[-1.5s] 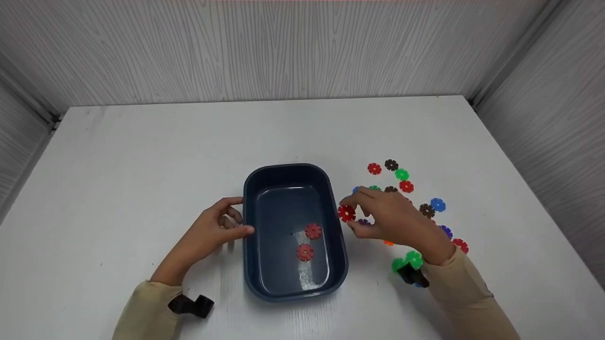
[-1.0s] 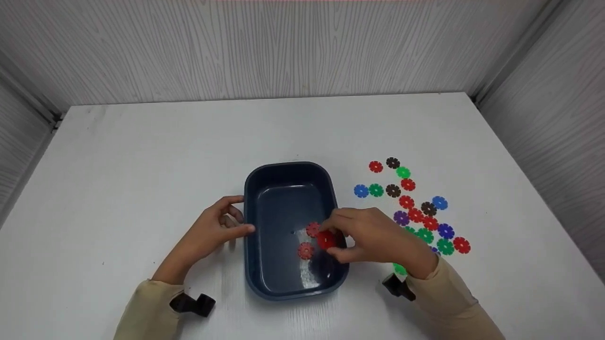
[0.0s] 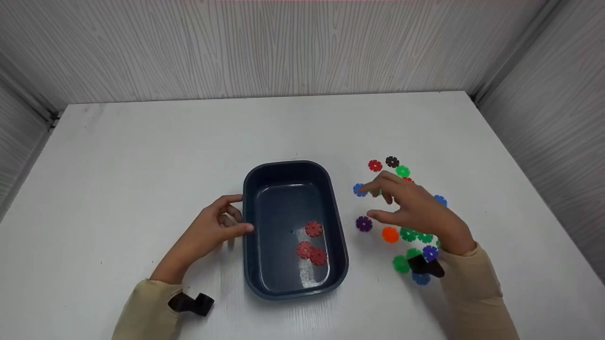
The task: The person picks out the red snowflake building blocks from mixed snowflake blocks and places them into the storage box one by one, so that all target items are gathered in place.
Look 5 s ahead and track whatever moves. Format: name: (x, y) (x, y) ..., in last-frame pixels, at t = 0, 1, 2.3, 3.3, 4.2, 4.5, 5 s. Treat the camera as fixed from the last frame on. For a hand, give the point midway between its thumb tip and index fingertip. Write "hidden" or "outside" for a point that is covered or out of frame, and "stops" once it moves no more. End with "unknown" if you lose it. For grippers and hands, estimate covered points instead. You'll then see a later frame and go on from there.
red snowflake block: (406, 201) (406, 201) (404, 201) (377, 193) (304, 212) (293, 227) (278, 252)
right hand: (360, 200) (404, 191) (399, 201) (371, 193) (303, 209) (290, 223) (291, 215)

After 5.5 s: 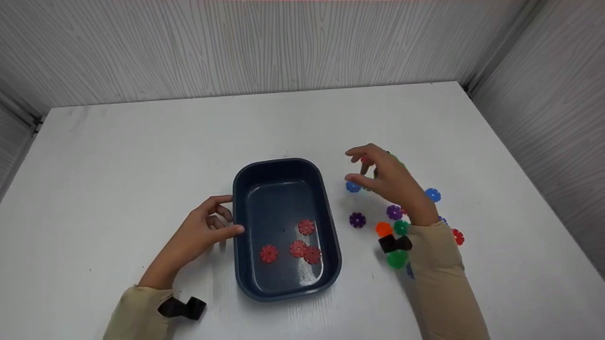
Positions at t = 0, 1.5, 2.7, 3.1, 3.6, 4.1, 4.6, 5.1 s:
red snowflake block: hidden (400, 177) (398, 163) (377, 161) (329, 181) (291, 208) (281, 228) (281, 228)
right hand: (343, 162) (399, 174) (393, 162) (372, 160) (325, 178) (288, 204) (279, 205) (287, 195)

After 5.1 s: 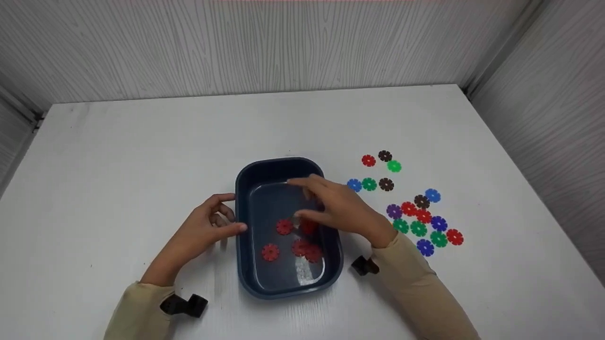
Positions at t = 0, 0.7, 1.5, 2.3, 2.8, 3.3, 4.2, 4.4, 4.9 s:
red snowflake block: (369, 161) (369, 161) (369, 161) (365, 164) (357, 155) (328, 162) (301, 199) stops
right hand: (290, 194) (357, 146) (366, 157) (362, 162) (353, 155) (326, 160) (313, 170) (326, 163) (368, 152)

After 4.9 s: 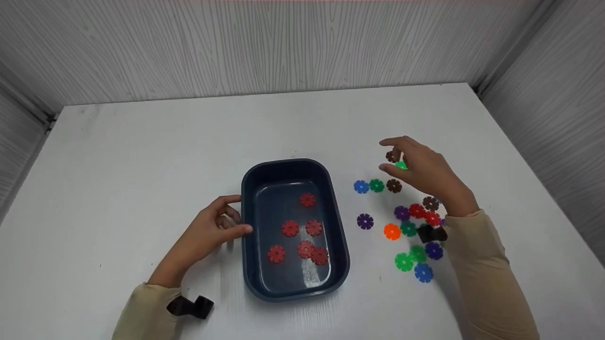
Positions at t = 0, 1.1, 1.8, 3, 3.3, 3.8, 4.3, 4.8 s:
red snowflake block: (417, 211) (417, 211) (416, 209) (390, 204) (363, 207) (315, 234) (297, 256) (292, 270)
right hand: (376, 152) (413, 207) (412, 209) (386, 205) (361, 207) (313, 232) (296, 252) (300, 247)

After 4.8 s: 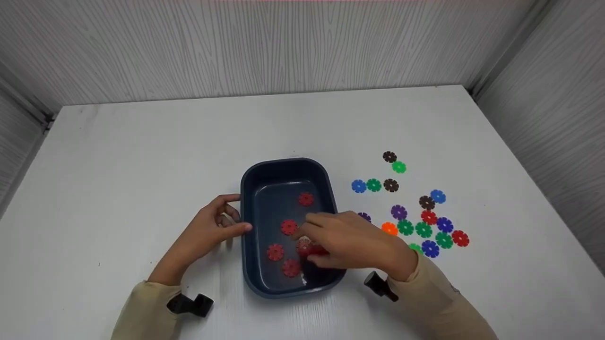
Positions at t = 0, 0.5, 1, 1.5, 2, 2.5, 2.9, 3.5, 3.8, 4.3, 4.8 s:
red snowflake block: (429, 217) (429, 217) (429, 217) (429, 217) (429, 217) (428, 216) (427, 216) (425, 216) (420, 204) (375, 190) (327, 193)
right hand: (299, 245) (348, 213) (417, 200) (431, 211) (429, 217) (425, 217) (426, 217) (425, 216) (419, 206) (376, 190) (327, 191)

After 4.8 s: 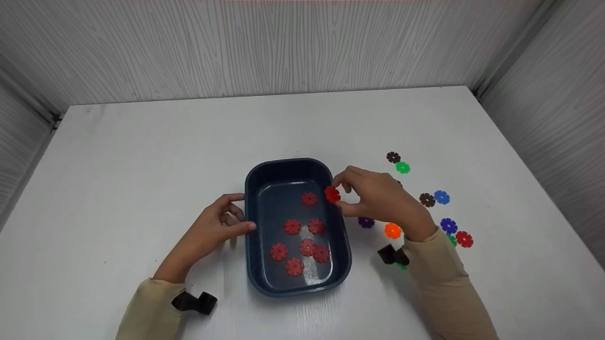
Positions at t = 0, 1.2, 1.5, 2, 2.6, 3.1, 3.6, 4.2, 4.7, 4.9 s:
red snowflake block: (332, 194) (286, 220) (279, 230) stops
right hand: (332, 192) (285, 214) (280, 211) (316, 189) (396, 180) (436, 199) (457, 230) (455, 237) (459, 237) (461, 238)

